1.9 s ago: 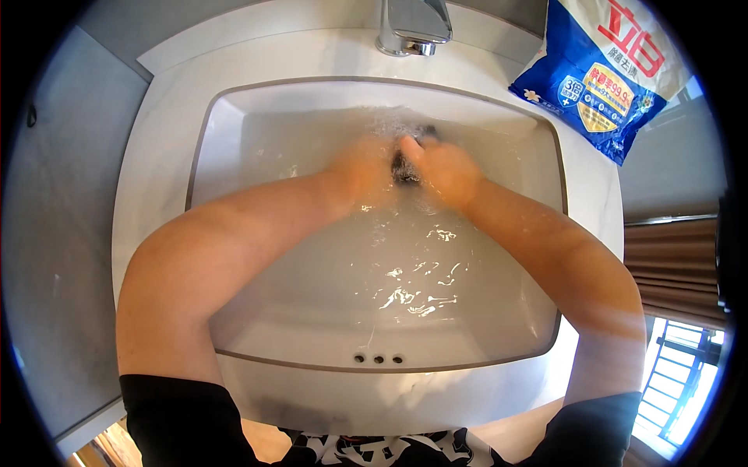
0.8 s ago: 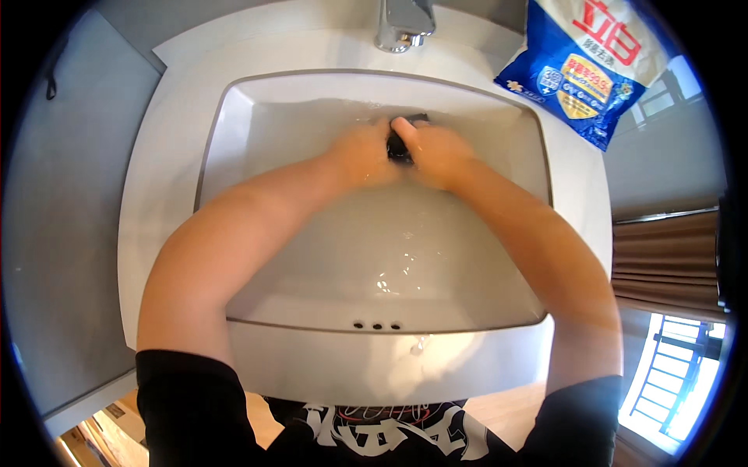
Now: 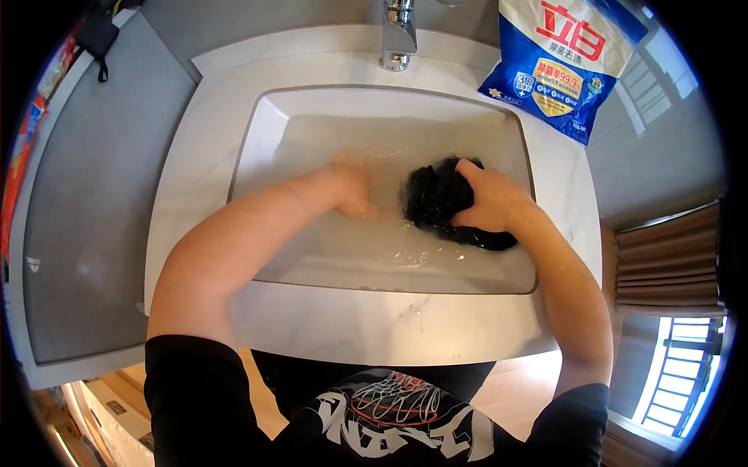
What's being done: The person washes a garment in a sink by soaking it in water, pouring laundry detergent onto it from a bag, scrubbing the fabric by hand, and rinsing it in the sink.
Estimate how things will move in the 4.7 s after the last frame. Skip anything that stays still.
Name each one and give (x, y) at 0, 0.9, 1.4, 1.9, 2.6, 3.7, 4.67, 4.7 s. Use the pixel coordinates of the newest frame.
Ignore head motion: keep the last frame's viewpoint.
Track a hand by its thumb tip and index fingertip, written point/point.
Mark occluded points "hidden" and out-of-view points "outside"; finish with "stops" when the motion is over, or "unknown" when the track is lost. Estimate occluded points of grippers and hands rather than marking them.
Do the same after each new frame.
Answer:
black wet garment: (442, 201) (437, 208) (435, 204) (427, 194) (439, 232) (467, 188) (474, 177) (471, 176)
left hand: (380, 216)/(379, 174) (366, 225)/(371, 186) (379, 213)/(393, 170) (365, 195)/(367, 174) (399, 219)/(441, 168) (359, 151)/(344, 95) (261, 134)/(258, 108) (252, 126)/(248, 101)
right hand: (462, 222)/(465, 179) (459, 228)/(462, 186) (455, 220)/(456, 172) (460, 197)/(485, 172) (467, 232)/(493, 190) (563, 18)/outside (653, 125)/(638, 98) (652, 126)/(641, 102)

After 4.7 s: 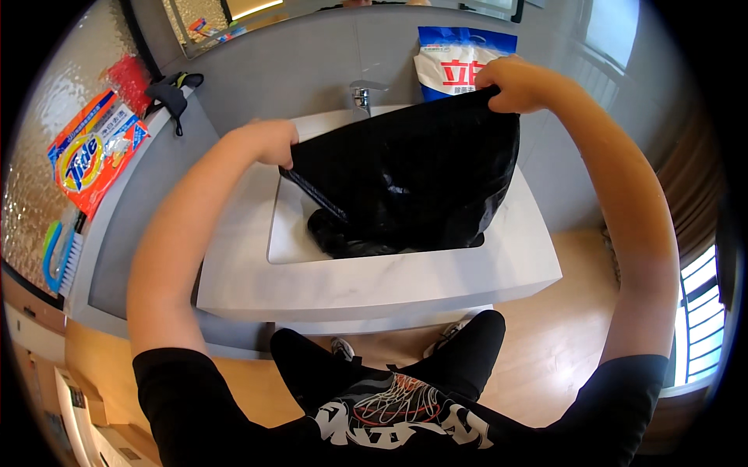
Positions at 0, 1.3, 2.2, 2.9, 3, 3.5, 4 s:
black wet garment: (403, 175) (367, 149) (369, 150) (361, 141) (362, 173) (373, 247) (360, 149)
left hand: (288, 171)/(283, 158) (273, 83)/(275, 76) (280, 86)/(269, 90) (245, 54)/(236, 49) (254, 125)/(233, 116) (329, 325)/(319, 309) (273, 103)/(246, 108)
right hand: (499, 103)/(491, 94) (494, 72)/(494, 72) (496, 75)/(501, 62) (516, 54)/(511, 50) (518, 106)/(509, 100) (502, 212)/(490, 207) (496, 40)/(491, 31)

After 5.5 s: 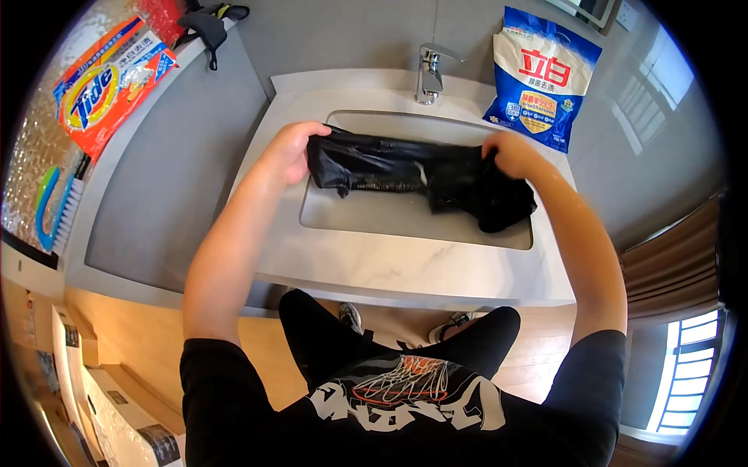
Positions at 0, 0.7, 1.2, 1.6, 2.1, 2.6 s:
black wet garment: (427, 173) (431, 195) (440, 183) (440, 187) (421, 181) (426, 173)
left hand: (329, 130)/(337, 135) (322, 200)/(320, 180) (354, 161)/(364, 165) (397, 196)/(387, 212) (353, 131)/(370, 148) (326, 146)/(355, 146)
right hand: (500, 159)/(487, 156) (450, 236)/(436, 222) (447, 226)/(430, 217) (452, 221)/(438, 210) (452, 195)/(444, 179) (471, 156)/(479, 164)

